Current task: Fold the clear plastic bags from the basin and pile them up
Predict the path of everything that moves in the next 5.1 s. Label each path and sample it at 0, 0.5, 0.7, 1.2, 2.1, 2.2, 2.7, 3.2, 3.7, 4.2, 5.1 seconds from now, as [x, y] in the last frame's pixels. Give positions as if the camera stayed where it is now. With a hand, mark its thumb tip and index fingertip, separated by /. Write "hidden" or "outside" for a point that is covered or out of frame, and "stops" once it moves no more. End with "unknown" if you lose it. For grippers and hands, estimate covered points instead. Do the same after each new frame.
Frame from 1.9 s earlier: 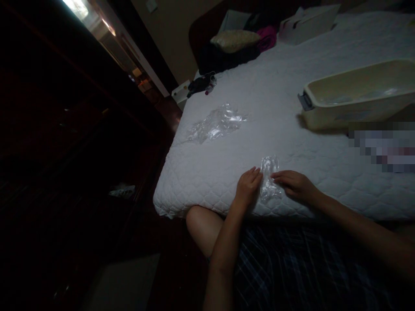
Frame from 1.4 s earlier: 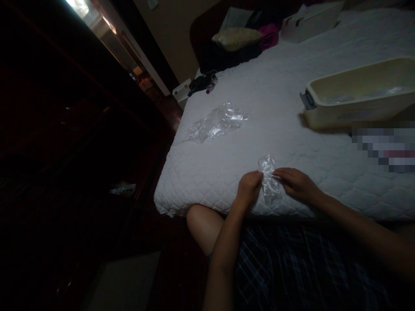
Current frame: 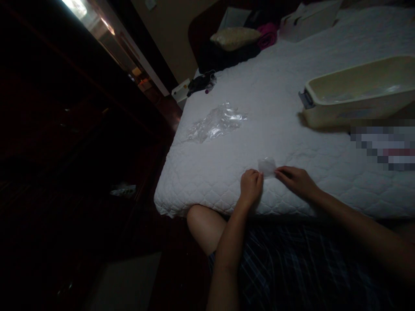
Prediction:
clear plastic bag: [267, 168] [269, 169] [268, 169] [268, 170] [273, 170] [272, 170] [270, 170] [276, 173] [274, 178] [272, 176] [281, 176]
left hand: [262, 173]/[263, 178] [265, 173]/[263, 177] [265, 173]/[263, 177] [264, 174]/[262, 177] [268, 178]/[270, 173] [268, 178]/[270, 173] [262, 179]/[269, 171] [269, 179]/[264, 172] [267, 176]/[265, 178] [264, 176]/[263, 179] [271, 179]/[268, 180]
right hand: [276, 173]/[273, 174] [276, 173]/[274, 167] [277, 173]/[276, 168] [277, 175]/[271, 172] [282, 179]/[276, 171] [283, 181]/[275, 174] [279, 177]/[273, 174] [282, 168]/[281, 166] [279, 172]/[279, 168] [282, 168]/[280, 167] [289, 165]/[290, 165]

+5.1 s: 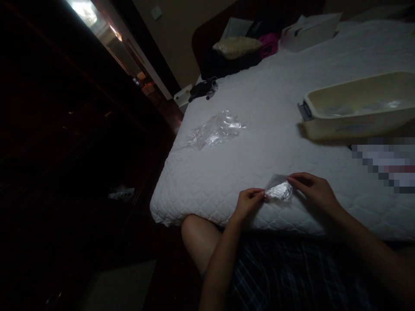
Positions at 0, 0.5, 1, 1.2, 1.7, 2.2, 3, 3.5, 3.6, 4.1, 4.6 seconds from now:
clear plastic bag: [279, 189] [326, 165] outside outside [403, 91] [390, 93] [381, 108] hidden hidden hidden hidden
left hand: [268, 192]/[266, 192] [280, 177]/[282, 174] [286, 171]/[286, 164] stops
right hand: [287, 178]/[288, 178] [342, 155]/[342, 156] outside outside [404, 78]/[400, 80] [396, 77]/[388, 82] [380, 96]/[366, 97] [365, 124]/[365, 123] [363, 126]/[365, 124] [366, 125]/[366, 125] [364, 94]/[352, 98]

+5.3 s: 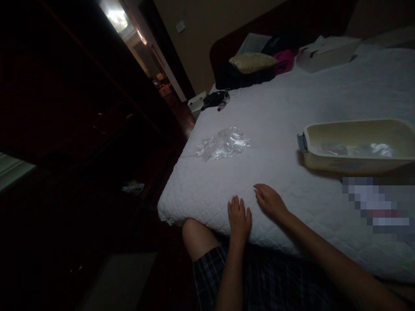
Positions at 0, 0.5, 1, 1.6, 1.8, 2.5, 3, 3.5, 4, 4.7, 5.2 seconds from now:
clear plastic bag: hidden hidden [225, 155] [236, 170] [243, 181] [244, 192] [248, 193] [249, 199] [248, 202] [243, 201] [245, 212]
left hand: [246, 209]/[243, 199] [233, 186]/[232, 181] [224, 163]/[225, 160] [230, 178]/[231, 178] [236, 188]/[237, 188] [241, 198]/[242, 199] [240, 198]/[242, 198] [241, 199]/[244, 205] [235, 196]/[235, 204] [224, 193]/[226, 200] [234, 198]/[234, 207]
right hand: [257, 193]/[253, 188] [251, 195]/[249, 188] [252, 194]/[249, 189] [252, 194]/[249, 188] [252, 194]/[249, 191] [253, 202]/[248, 194] [251, 203]/[251, 192] [251, 204]/[251, 195] [259, 198]/[256, 193] [264, 194]/[262, 191] [253, 202]/[255, 189]

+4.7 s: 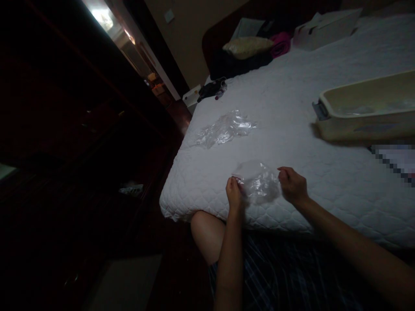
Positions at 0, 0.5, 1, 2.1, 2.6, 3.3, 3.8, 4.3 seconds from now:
clear plastic bag: [257, 182] [262, 194] [266, 200] [282, 195] [273, 190] [272, 192] [273, 196] [276, 196]
left hand: [235, 176]/[238, 184] [248, 179]/[248, 190] [255, 183]/[255, 193] [261, 191]/[254, 178] [245, 177]/[249, 184] [249, 178]/[247, 182] [252, 180]/[249, 183] [253, 181]/[251, 181]
right hand: [281, 172]/[277, 170] [269, 182]/[270, 168] [269, 184]/[265, 180] [285, 164]/[288, 169] [281, 167]/[279, 174] [276, 172]/[276, 172] [274, 172]/[274, 171] [281, 166]/[283, 165]

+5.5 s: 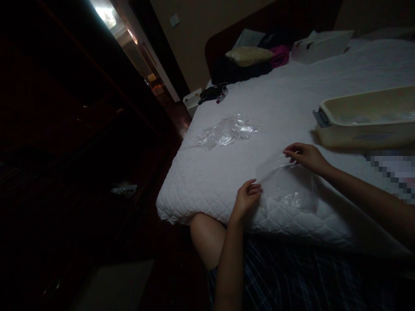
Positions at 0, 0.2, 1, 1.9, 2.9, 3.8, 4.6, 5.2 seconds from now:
clear plastic bag: [285, 183] [282, 180] [274, 178] [270, 177] [282, 177] [286, 180] [282, 184] [282, 183]
left hand: [264, 194]/[257, 181] [259, 192]/[254, 180] [255, 195]/[261, 185] [260, 193]/[258, 182] [261, 193]/[258, 182] [261, 193]/[258, 182] [261, 194]/[257, 180] [265, 196]/[257, 181]
right hand: [281, 152]/[284, 153] [274, 151]/[277, 150] [268, 153]/[273, 153] [286, 186]/[280, 178] [292, 189]/[286, 179] [318, 217]/[300, 216] [282, 173]/[277, 169] [286, 166]/[282, 161]

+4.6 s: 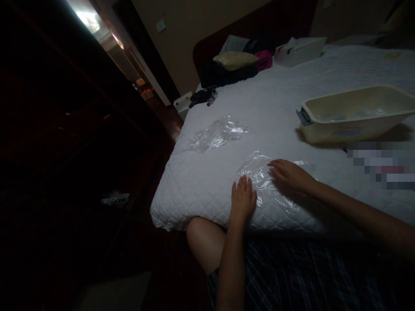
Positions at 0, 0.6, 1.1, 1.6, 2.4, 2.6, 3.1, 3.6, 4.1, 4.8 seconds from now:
clear plastic bag: [274, 181] [273, 180] [274, 177] [277, 174] stops
left hand: [255, 192]/[251, 179] [258, 194]/[251, 180] [252, 191]/[250, 186] [251, 192]/[254, 189] [254, 192]/[255, 192] [253, 192]/[254, 191] [253, 191]/[253, 191] [254, 191]/[253, 191] [256, 189]/[252, 189] [260, 193]/[259, 194]
right hand: [272, 170]/[268, 167] [276, 163]/[272, 158] [266, 188]/[260, 186] [272, 195]/[263, 193] [264, 204]/[260, 192] [265, 197]/[261, 193] [267, 198]/[260, 191] [264, 187]/[261, 188] [265, 181]/[261, 177] [263, 181]/[260, 179]

